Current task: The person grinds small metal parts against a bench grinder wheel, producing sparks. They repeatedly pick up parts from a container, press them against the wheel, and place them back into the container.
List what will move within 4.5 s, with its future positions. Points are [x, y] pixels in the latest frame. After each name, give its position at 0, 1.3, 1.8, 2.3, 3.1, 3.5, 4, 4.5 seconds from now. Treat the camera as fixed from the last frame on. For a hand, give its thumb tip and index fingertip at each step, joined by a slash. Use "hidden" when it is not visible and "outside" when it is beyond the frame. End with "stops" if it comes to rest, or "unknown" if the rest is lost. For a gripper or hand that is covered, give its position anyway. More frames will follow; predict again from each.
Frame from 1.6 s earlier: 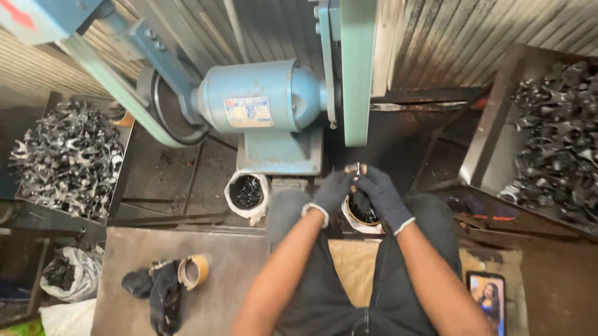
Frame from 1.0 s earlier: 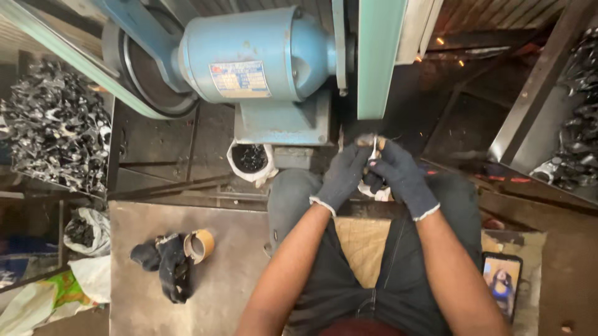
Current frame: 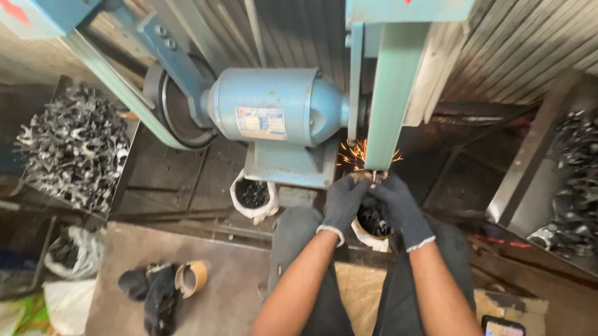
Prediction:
small dark metal part: [375, 176] [390, 186] [396, 164] hidden hidden hidden hidden hidden
left hand: [369, 182]/[365, 184] [381, 196]/[376, 198] [386, 183]/[392, 180] [386, 222]/[382, 212] [404, 286]/[419, 280] [410, 281]/[414, 270] [405, 276]/[416, 266] [407, 274]/[417, 262]
right hand: [373, 187]/[368, 173] [392, 193]/[392, 178] [399, 161]/[398, 152] [517, 204]/[537, 212] [544, 214]/[573, 211] [524, 201]/[541, 193] [537, 197]/[566, 195] [554, 211]/[572, 204]

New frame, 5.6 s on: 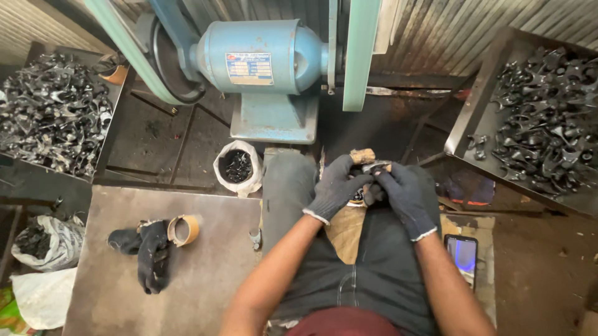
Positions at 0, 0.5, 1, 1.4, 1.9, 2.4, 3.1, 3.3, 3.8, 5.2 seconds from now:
small dark metal part: [373, 167] [340, 132] [373, 138] [357, 131] [359, 143] [345, 132] [361, 141] [353, 137] [361, 127] [360, 135]
left hand: [370, 175]/[366, 155] [334, 132]/[330, 143] [365, 139]/[363, 141] [353, 129]/[349, 139] [357, 143]/[344, 151] [341, 133]/[343, 136] [358, 144]/[350, 151] [351, 133]/[345, 142] [359, 128]/[356, 134] [355, 137]/[350, 144]
right hand: [379, 172]/[373, 170] [345, 134]/[346, 137] [379, 143]/[378, 137] [364, 129]/[361, 128] [365, 151]/[367, 153] [353, 136]/[352, 140] [365, 151]/[371, 150] [357, 142]/[355, 141] [365, 134]/[362, 134] [368, 136]/[364, 138]

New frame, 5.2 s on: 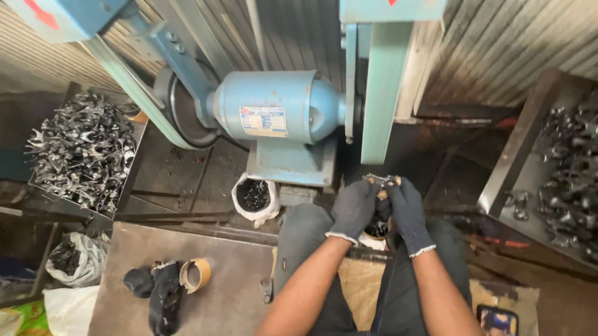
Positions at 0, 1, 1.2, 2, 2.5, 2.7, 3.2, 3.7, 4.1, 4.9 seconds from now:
small dark metal part: [381, 180] [373, 213] [374, 206] [376, 189] [371, 173] [372, 191] [370, 178] [385, 183] [387, 167] hidden
small dark metal part: [520, 214] [520, 214] [520, 214] [520, 214] [520, 214] [520, 214] [520, 214] [520, 214] [520, 214] [526, 198]
left hand: [375, 183]/[370, 189] [372, 211]/[373, 213] [368, 203]/[375, 206] [369, 192]/[367, 193] [365, 175]/[364, 179] [368, 186]/[367, 192] [369, 179]/[371, 183] [377, 189]/[373, 194] [384, 185]/[389, 180] [398, 228]/[391, 224]
right hand: [390, 181]/[385, 183] [368, 227]/[371, 213] [374, 225]/[371, 198] [373, 201]/[369, 179] [366, 182]/[363, 172] [370, 204]/[367, 181] [369, 181]/[362, 175] [388, 190]/[386, 174] [394, 165]/[395, 154] [524, 200]/[551, 196]

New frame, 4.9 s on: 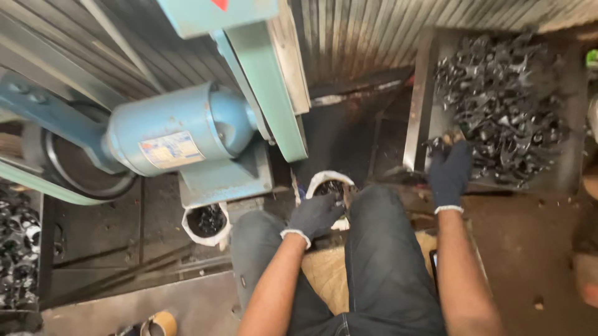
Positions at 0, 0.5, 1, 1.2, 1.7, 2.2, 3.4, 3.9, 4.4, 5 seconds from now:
small dark metal part: [437, 144] [327, 199] [301, 178] [290, 171] [321, 173] [315, 159] [311, 159] [317, 178] [310, 185] [299, 166]
left hand: [342, 208]/[336, 206] [327, 201]/[321, 193] [296, 175]/[291, 181] [286, 177]/[284, 180] [314, 177]/[316, 170] [311, 163]/[309, 166] [307, 162]/[308, 169] [310, 182]/[307, 175] [298, 190]/[295, 179] [296, 172]/[293, 178]
right hand: [437, 146]/[456, 136] [331, 199]/[333, 185] [304, 175]/[304, 172] [299, 170]/[299, 171] [328, 178]/[329, 172] [324, 162]/[321, 160] [319, 163]/[317, 163] [319, 181]/[315, 176] [315, 192]/[314, 184] [306, 169]/[305, 170]

